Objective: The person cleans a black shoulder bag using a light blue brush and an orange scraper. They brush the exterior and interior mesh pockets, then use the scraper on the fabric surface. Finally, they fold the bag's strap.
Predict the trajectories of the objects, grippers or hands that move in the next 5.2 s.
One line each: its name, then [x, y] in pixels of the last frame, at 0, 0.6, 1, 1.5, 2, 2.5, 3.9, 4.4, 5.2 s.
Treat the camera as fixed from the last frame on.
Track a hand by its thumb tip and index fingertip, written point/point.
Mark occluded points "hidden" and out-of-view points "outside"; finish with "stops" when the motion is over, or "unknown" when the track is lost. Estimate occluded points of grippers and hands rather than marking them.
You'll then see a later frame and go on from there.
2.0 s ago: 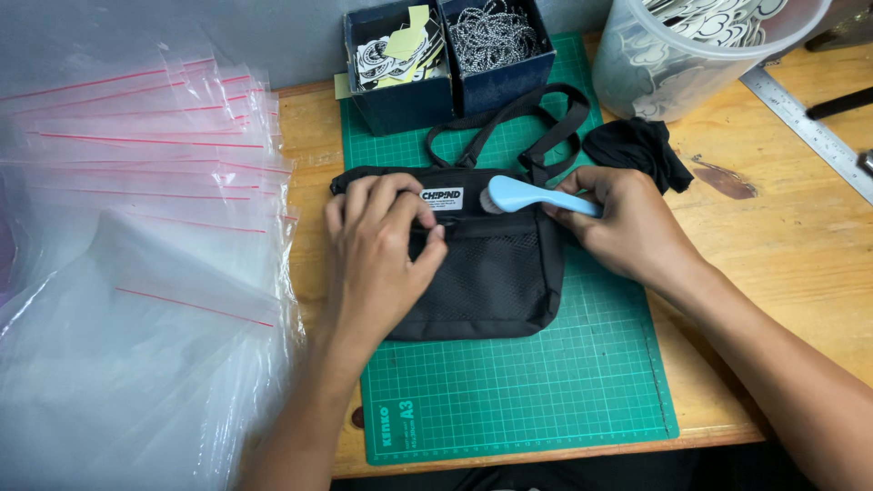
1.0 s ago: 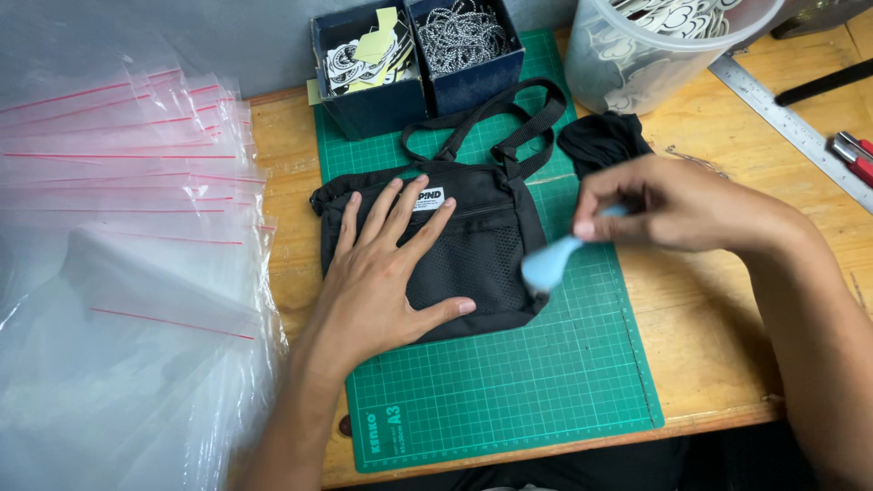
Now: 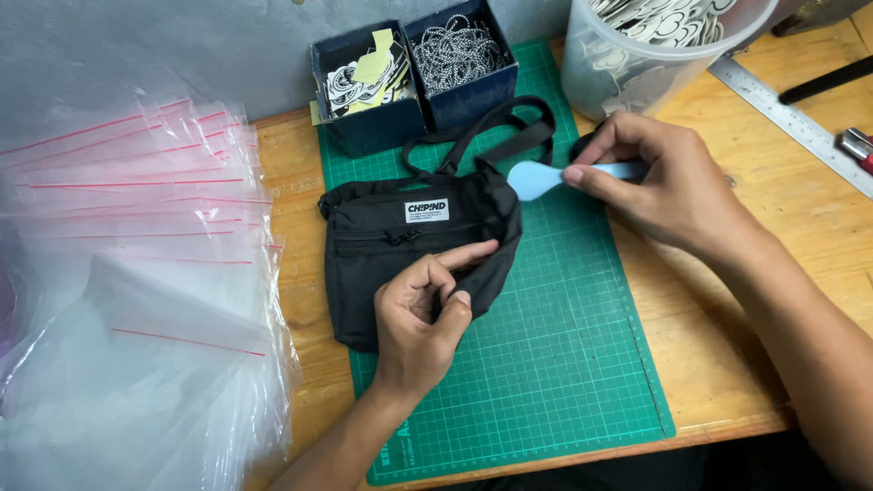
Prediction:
black shoulder bag: [413, 252] [412, 249] [412, 255] [416, 257] [442, 261] [439, 252] [431, 245] [431, 246] [420, 244]
light blue brush: [566, 176] [542, 213] [550, 216] [593, 160] [535, 197] [514, 179] [548, 236] [599, 171] [536, 269]
left hand: [467, 298]/[442, 317] [463, 285]/[447, 305] [466, 283]/[453, 303] [483, 300]/[463, 315] [534, 338]/[501, 342] [525, 319]/[497, 328] [461, 269]/[460, 304] [482, 277]/[516, 269] [453, 278]/[458, 223]
right hand: [566, 175]/[584, 171] [543, 217]/[566, 212] [549, 219]/[568, 211] [592, 155]/[615, 152] [527, 222]/[551, 208] [534, 195]/[543, 178] [554, 236]/[557, 232] [609, 158]/[628, 181] [536, 274]/[550, 269]

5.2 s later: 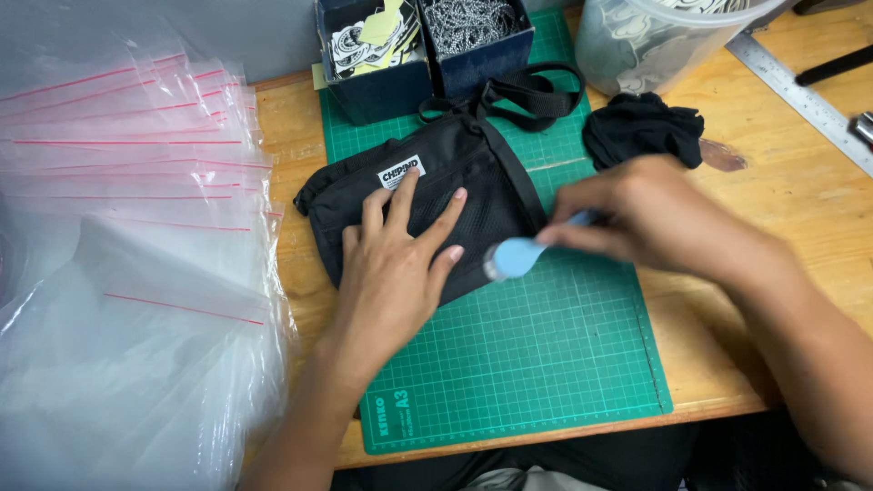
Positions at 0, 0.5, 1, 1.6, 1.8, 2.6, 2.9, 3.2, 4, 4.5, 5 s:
black shoulder bag: [426, 214] [443, 225] [449, 213] [465, 208] [474, 205] [490, 184] [490, 184] [490, 184] [462, 205] [453, 220] [446, 221]
light blue brush: [543, 243] [510, 286] [496, 307] [529, 170] [550, 167] stops
orange scraper: hidden hidden hidden hidden hidden outside outside [855, 34] [546, 200] [541, 150] [516, 205]
left hand: [458, 250]/[465, 195] [436, 264]/[446, 209] [449, 249]/[454, 198] [452, 232]/[479, 185] [472, 224]/[476, 172] [777, 206]/[792, 135] outside [775, 122]/[756, 16] [479, 277]/[460, 259] [456, 257]/[454, 246] [447, 275]/[442, 267]
right hand: [544, 248]/[558, 243] [507, 292]/[529, 288] [492, 320]/[500, 309] [542, 170]/[538, 148] [704, 33]/[706, 26] outside outside outside [518, 175]/[529, 103] [521, 198]/[510, 211] [481, 245]/[481, 241]

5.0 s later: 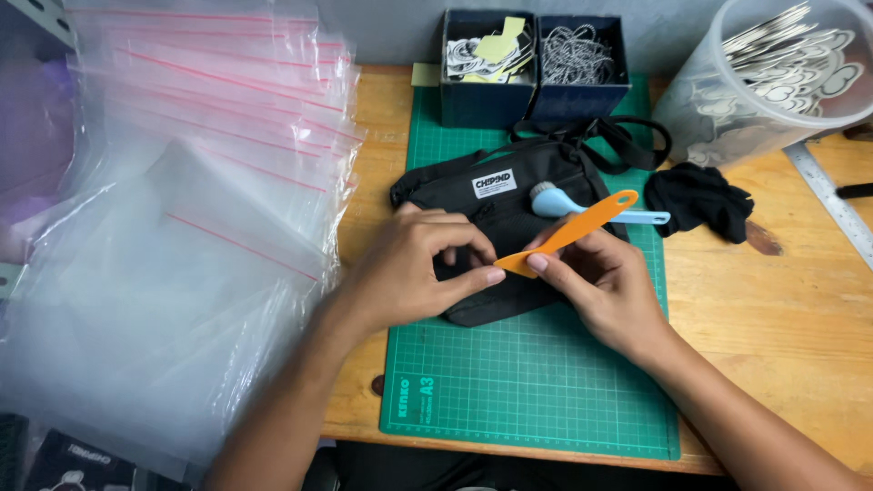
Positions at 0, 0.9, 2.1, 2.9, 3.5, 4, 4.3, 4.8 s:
orange scraper: [570, 232] [495, 300] [487, 302] [488, 290] [525, 286] [514, 303] [521, 301] [508, 313]
left hand: [499, 276]/[495, 268] [450, 323]/[458, 298] [444, 316]/[454, 298] stops
right hand: [528, 259]/[529, 256] [473, 303]/[467, 306] [464, 306]/[460, 311] [472, 304]/[470, 309] [473, 306]/[478, 295] [465, 316]/[470, 314] [470, 313]/[473, 315] [460, 325]/[465, 325]

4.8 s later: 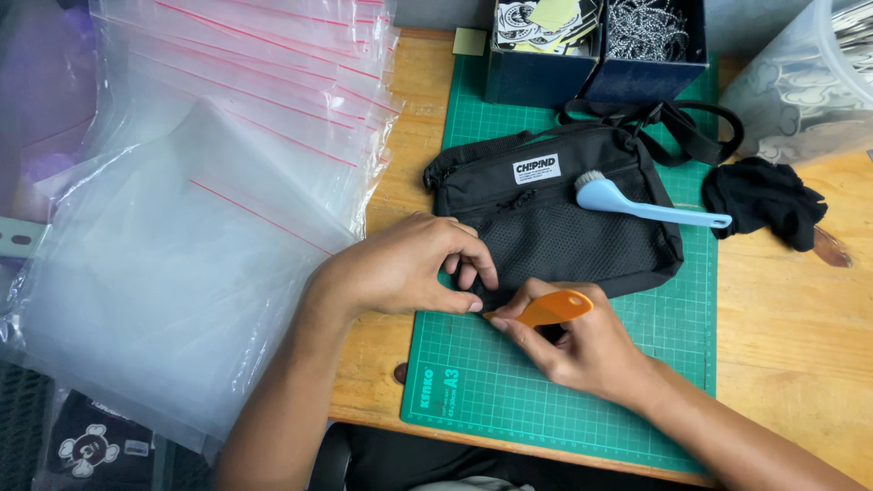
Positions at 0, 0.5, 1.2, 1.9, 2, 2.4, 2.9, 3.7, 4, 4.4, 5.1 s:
orange scraper: [546, 310] [555, 297] [552, 294] [579, 278] [568, 291] [555, 311] [556, 312] [542, 339] [540, 339] [561, 319] [544, 329]
left hand: [472, 305]/[487, 289] [473, 305]/[489, 287] [473, 305]/[490, 286] [477, 310]/[486, 282] [475, 310]/[483, 281] [476, 313]/[484, 267] [475, 309]/[488, 262] [474, 310]/[483, 271] stops
right hand: [493, 318]/[497, 318] [496, 312]/[498, 308] [498, 313]/[498, 308] [524, 292]/[516, 264] [512, 307]/[517, 292] [503, 310]/[508, 315] [501, 308]/[507, 315] [495, 325]/[514, 335] [494, 324]/[504, 335] [509, 303]/[516, 316] [482, 331]/[486, 312]

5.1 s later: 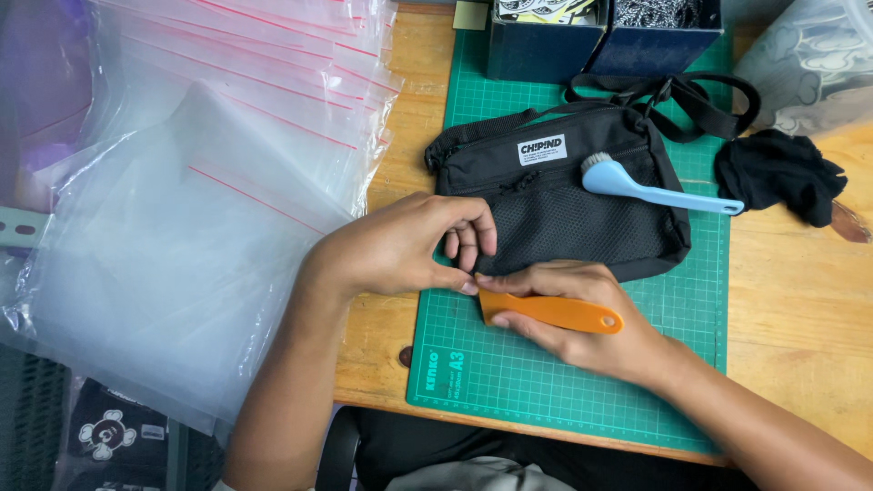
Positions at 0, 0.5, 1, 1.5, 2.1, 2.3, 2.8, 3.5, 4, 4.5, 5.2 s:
light blue brush: [659, 195] [659, 195] [659, 195] [659, 195] [659, 195] [659, 195] [659, 195] [659, 195] [659, 195] [659, 195] [722, 150]
orange scraper: [548, 311] [548, 306] [659, 236] [601, 261] [745, 216] [821, 201] [783, 214] [702, 248] [776, 207] [753, 201] [747, 209]
left hand: [473, 293]/[488, 255] [469, 277]/[486, 244] [489, 270]/[488, 237] [506, 244]/[522, 210] [503, 262]/[523, 212] [493, 241]/[516, 201] [621, 285]/[612, 276] [621, 262]/[613, 271] [482, 164]/[481, 115] [457, 145]/[441, 113] [447, 128]/[437, 95]
right hand: [486, 314]/[490, 295] [499, 294]/[496, 285] [595, 218]/[586, 216] [570, 266]/[568, 273] [690, 227]/[686, 228] [732, 205]/[739, 195] [716, 215]/[725, 166] [658, 259]/[656, 263] [731, 204]/[698, 218] [749, 188]/[699, 181] [727, 174]/[741, 175]

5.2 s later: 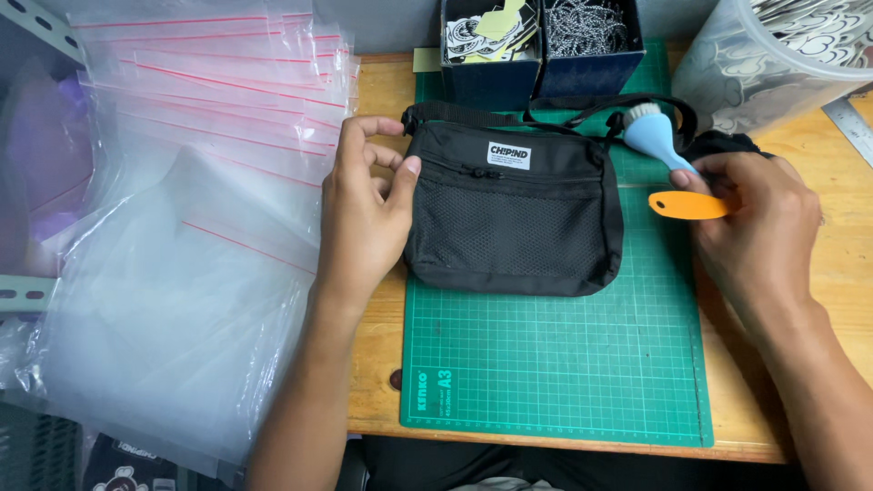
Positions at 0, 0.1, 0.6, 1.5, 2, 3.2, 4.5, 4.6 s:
black shoulder bag: [510, 207] [507, 202] [540, 183] [542, 235] [537, 244] [555, 267] [542, 254] [549, 248]
light blue brush: [668, 154] [663, 163] [662, 165] [659, 168] [654, 168] [525, 194] [526, 206] [556, 189]
orange scraper: [703, 206] [698, 208] [676, 190] [728, 208] [693, 193] [568, 229] [563, 240] [601, 220]
left hand: [409, 162]/[396, 134] [403, 153]/[388, 127] [491, 190]/[499, 127] [453, 202]/[431, 170] [444, 220]/[445, 190] [457, 217]/[460, 211] [448, 201]/[449, 208] [446, 198]/[448, 206]
right hand: [678, 176]/[692, 175] [677, 179]/[697, 186] [629, 155]/[543, 129] [692, 181]/[672, 190] [706, 199]/[662, 144] [566, 206]/[528, 180] [586, 231]/[537, 203] [611, 203]/[572, 186]

